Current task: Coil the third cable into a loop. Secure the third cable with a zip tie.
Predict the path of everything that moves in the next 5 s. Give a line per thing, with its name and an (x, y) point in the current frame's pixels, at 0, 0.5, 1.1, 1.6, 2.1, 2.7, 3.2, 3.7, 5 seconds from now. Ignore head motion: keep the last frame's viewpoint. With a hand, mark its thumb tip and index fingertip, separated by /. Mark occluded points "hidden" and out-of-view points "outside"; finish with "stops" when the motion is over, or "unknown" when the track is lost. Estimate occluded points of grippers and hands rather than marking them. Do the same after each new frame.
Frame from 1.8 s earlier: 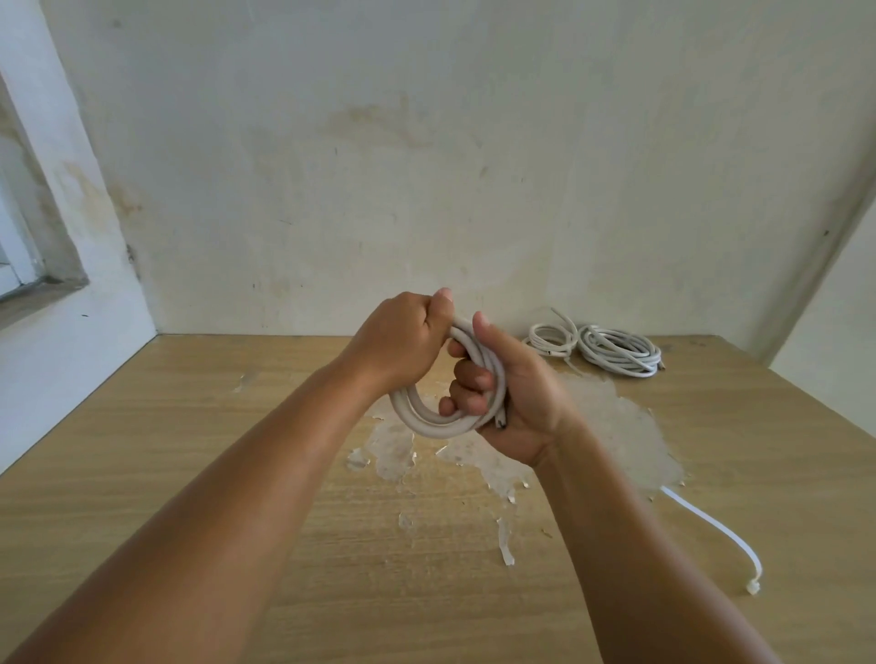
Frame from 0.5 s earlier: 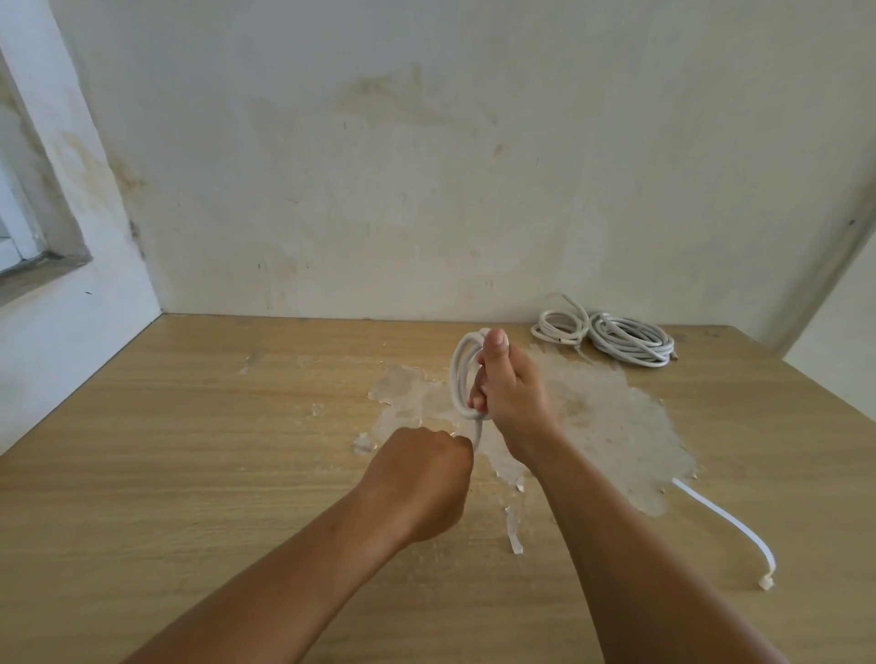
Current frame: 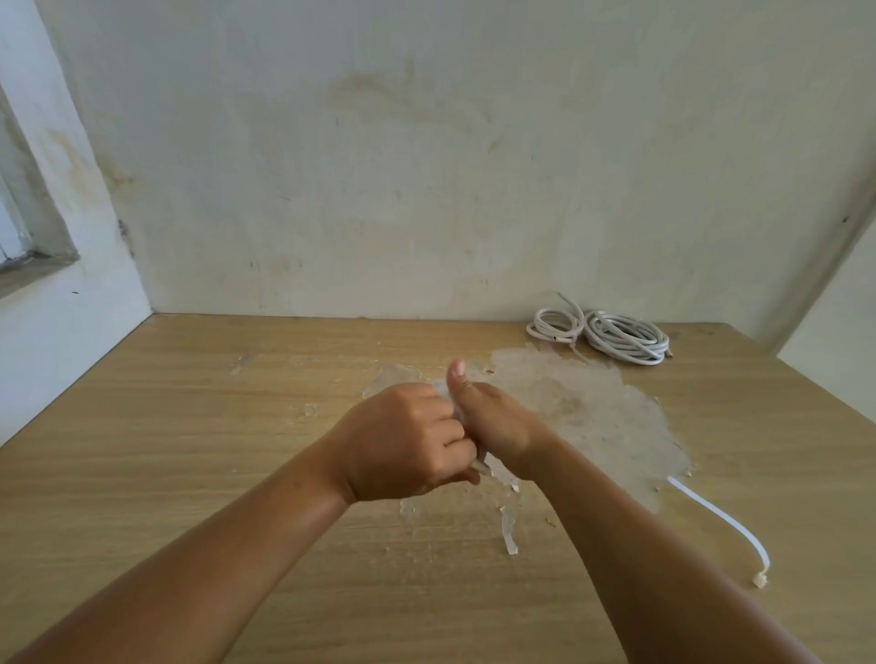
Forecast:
small white cable coil: (463, 427) (437, 471) (432, 453) (440, 448) (474, 435) (551, 473) (517, 453) (453, 439) (409, 450)
white zip tie: (728, 519) (728, 519) (728, 519) (728, 519) (728, 519) (728, 519) (737, 534) (583, 481) (404, 405)
left hand: (487, 460)/(456, 447) (476, 451)/(427, 407) (424, 341)/(423, 406) (422, 352)/(429, 391) (451, 370)/(452, 404) (513, 403)/(522, 440) (485, 396)/(485, 421) (412, 387)/(421, 415) (374, 383)/(405, 390)
right hand: (452, 355)/(444, 438) (468, 360)/(438, 472) (447, 350)/(426, 435) (447, 366)/(437, 422) (495, 372)/(479, 419) (677, 474)/(672, 482) (730, 556)/(705, 550) (580, 500)/(566, 493) (432, 404)/(418, 396)

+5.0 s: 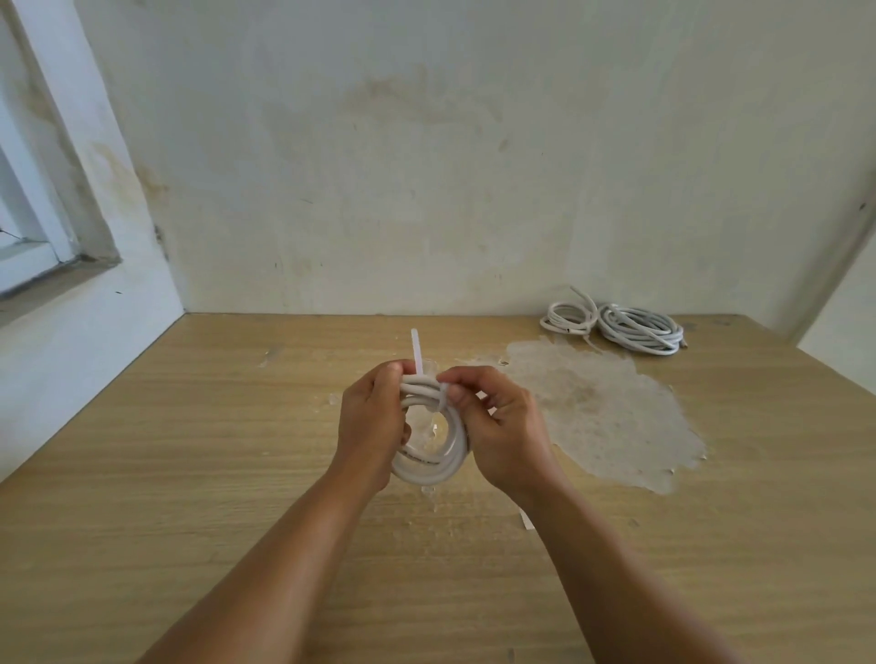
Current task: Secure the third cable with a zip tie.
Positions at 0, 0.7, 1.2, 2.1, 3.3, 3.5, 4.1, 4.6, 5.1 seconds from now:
small white cable coil: (428, 430) (425, 432) (428, 428) (424, 428) (427, 429) (424, 432) (432, 436) (453, 419) (489, 397)
white zip tie: (426, 375) (421, 369) (429, 374) (430, 384) (453, 392) (453, 393) (455, 395) (466, 374) (502, 354)
left hand: (395, 368)/(424, 374) (396, 368)/(424, 382) (404, 365)/(435, 369) (412, 372)/(437, 379) (400, 362)/(429, 386) (398, 369)/(427, 391) (404, 373)/(433, 391) (411, 375)/(443, 372) (444, 346)/(471, 377)
right hand: (450, 384)/(437, 377) (426, 372)/(428, 352) (436, 358)/(436, 351) (441, 364)/(436, 362) (477, 357)/(470, 361) (472, 363)/(466, 366) (454, 367)/(446, 398) (466, 400)/(467, 392) (514, 393)/(511, 385)

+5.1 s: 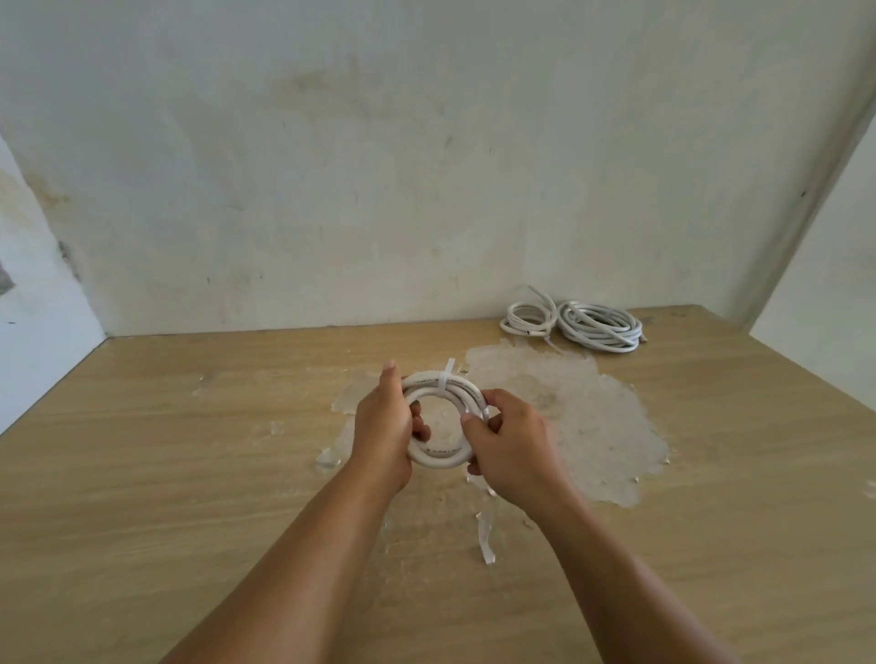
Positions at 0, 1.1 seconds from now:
small white cable coil: (442, 418) (468, 324)
white zip tie: (445, 378) (462, 306)
left hand: (391, 363)/(423, 395) (422, 375)/(416, 372)
right hand: (468, 412)/(463, 404) (487, 300)/(496, 316)

